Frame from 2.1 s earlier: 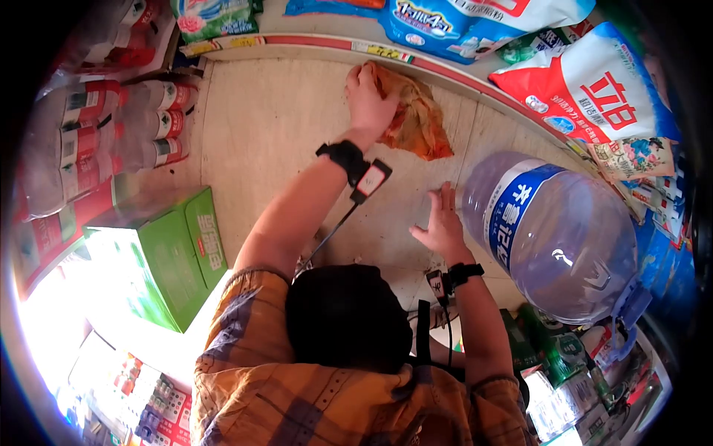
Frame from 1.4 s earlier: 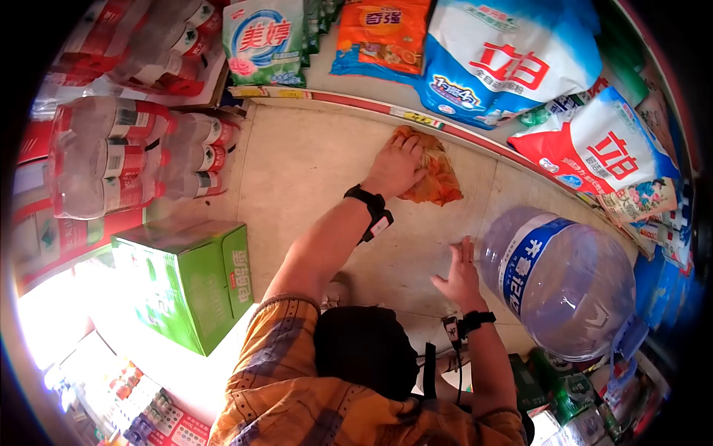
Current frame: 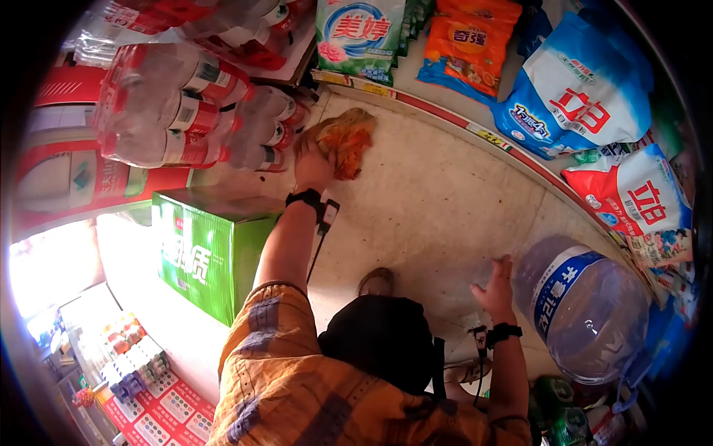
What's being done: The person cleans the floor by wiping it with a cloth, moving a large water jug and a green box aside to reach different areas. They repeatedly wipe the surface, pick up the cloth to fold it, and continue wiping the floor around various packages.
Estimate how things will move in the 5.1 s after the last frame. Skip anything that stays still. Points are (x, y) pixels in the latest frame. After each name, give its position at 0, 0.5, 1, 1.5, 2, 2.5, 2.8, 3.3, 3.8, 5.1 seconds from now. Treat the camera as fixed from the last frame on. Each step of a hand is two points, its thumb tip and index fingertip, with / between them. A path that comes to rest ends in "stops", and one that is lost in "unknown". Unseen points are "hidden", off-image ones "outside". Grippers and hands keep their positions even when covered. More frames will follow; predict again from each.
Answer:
orange and tan cloth: (342, 140) (337, 181) (319, 165) (350, 206) (344, 118) (472, 171) (471, 254) (476, 211) (479, 236) (470, 260)
left hand: (330, 149)/(311, 139) (318, 184)/(308, 168) (314, 179)/(303, 181) (334, 208)/(329, 200) (374, 132)/(361, 108) (486, 214)/(490, 186) (452, 287)/(472, 279) (459, 236)/(470, 221) (472, 224)/(482, 211) (466, 337)/(474, 319)
right hand: (473, 284)/(494, 257) (477, 286)/(495, 259) (475, 286)/(494, 259) (478, 285)/(496, 259) (476, 285)/(496, 259) (481, 284)/(498, 264) (489, 287)/(496, 275) (478, 261)/(489, 238) (452, 263)/(470, 238) (443, 286)/(451, 274)

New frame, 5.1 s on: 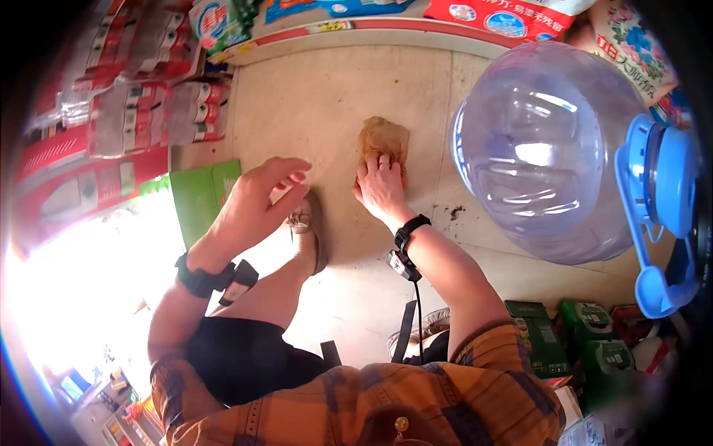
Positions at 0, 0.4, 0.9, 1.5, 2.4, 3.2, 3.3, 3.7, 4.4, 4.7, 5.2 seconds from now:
orange and tan cloth: (383, 149) (331, 249) (390, 147) (327, 245) (356, 165) (511, 238) (511, 235) (458, 213) (425, 199) (380, 250) (449, 203)
left hand: (294, 191)/(300, 169) (117, 291)/(118, 280) (198, 302)/(195, 284) (207, 301)/(207, 280) (215, 304)/(218, 285) (246, 313)/(257, 297) (245, 314)/(256, 299) (244, 319)/(256, 301) (238, 334)/(250, 316) (242, 334)/(254, 314) (243, 337)/(258, 316)
right hand: (359, 185)/(367, 170) (336, 262)/(327, 254) (389, 149)/(392, 125) (320, 255)/(310, 253) (358, 206)/(345, 196) (517, 247)/(515, 223) (517, 237)/(523, 214) (464, 226)/(468, 203) (433, 210)/(426, 189) (376, 256)/(368, 248) (439, 218)/(433, 206)

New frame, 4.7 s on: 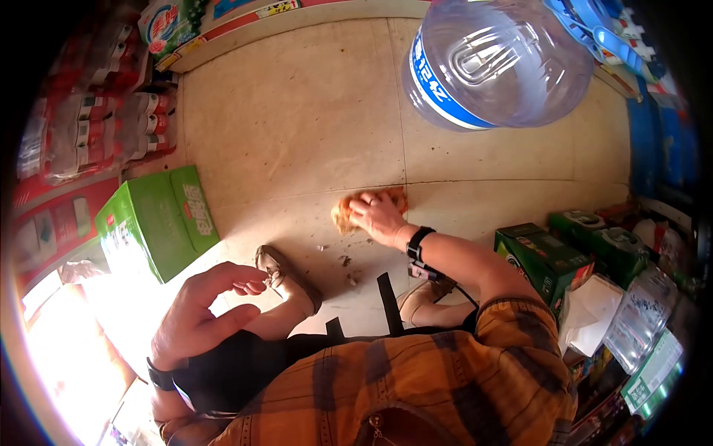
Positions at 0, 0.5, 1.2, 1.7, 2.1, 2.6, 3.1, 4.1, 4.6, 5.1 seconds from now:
orange and tan cloth: (364, 209) (417, 147) (404, 145) (393, 204) (453, 169) (467, 178) (444, 166) (400, 206) (410, 186) (463, 237)
left hand: (252, 312)/(262, 277) (255, 314)/(268, 278) (255, 308)/(270, 271) (258, 302)/(276, 264) (267, 294)/(284, 254) (291, 280)/(306, 243) (316, 253)/(337, 220) (303, 234)/(331, 213) (283, 257)/(309, 228) (282, 255)/(310, 228)
right hand: (362, 216)/(351, 211) (412, 163)/(402, 153) (401, 152)/(387, 136) (411, 203)/(399, 204) (423, 166)/(419, 158) (462, 178)/(450, 173) (422, 180)/(420, 162) (391, 229)/(390, 210) (403, 197)/(401, 185) (473, 239)/(492, 224)

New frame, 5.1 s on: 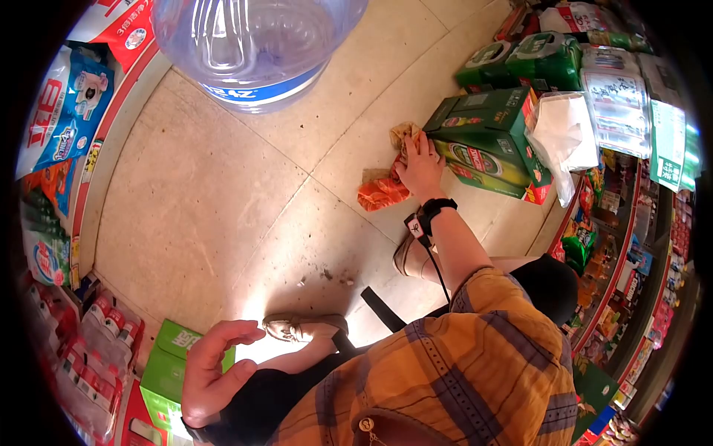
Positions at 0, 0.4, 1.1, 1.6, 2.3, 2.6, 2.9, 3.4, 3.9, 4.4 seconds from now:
orange and tan cloth: (392, 173) (401, 182) (380, 196) (318, 192) (296, 248) (296, 248) (296, 248) (296, 248) (306, 235) (285, 191)
large clear water jug with blue label: (254, 41) (254, 41) (254, 41) (254, 41) (205, 16) (163, 80) (114, 113) (115, 165) stops
left hand: (253, 363)/(251, 322) (248, 348)/(247, 307) (253, 350)/(251, 304) (254, 345)/(255, 303) (255, 396)/(246, 352) (261, 415)/(253, 372) (269, 415)/(259, 374) (128, 404)/(126, 347) (113, 396)/(118, 360) (117, 391)/(135, 366)
right hand: (406, 160)/(410, 133) (416, 166)/(429, 157) (388, 184)/(394, 175) (324, 214)/(316, 192) (361, 4)/(348, 4) (299, 44)/(290, 50) (233, 92)/(242, 82) (255, 173)/(250, 152) (319, 224)/(311, 207) (290, 162)/(268, 139)

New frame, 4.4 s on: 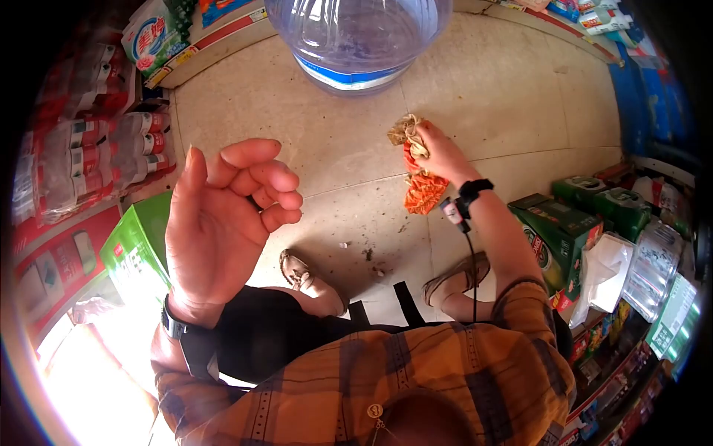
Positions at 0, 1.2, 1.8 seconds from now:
orange and tan cloth: (419, 163) (371, 185) (371, 194)
left hand: (186, 145)/(271, 139) (185, 137)/(264, 129) (225, 131)/(300, 132)
right hand: (418, 151)/(416, 122) (373, 178)/(365, 172) (373, 207)/(370, 195)

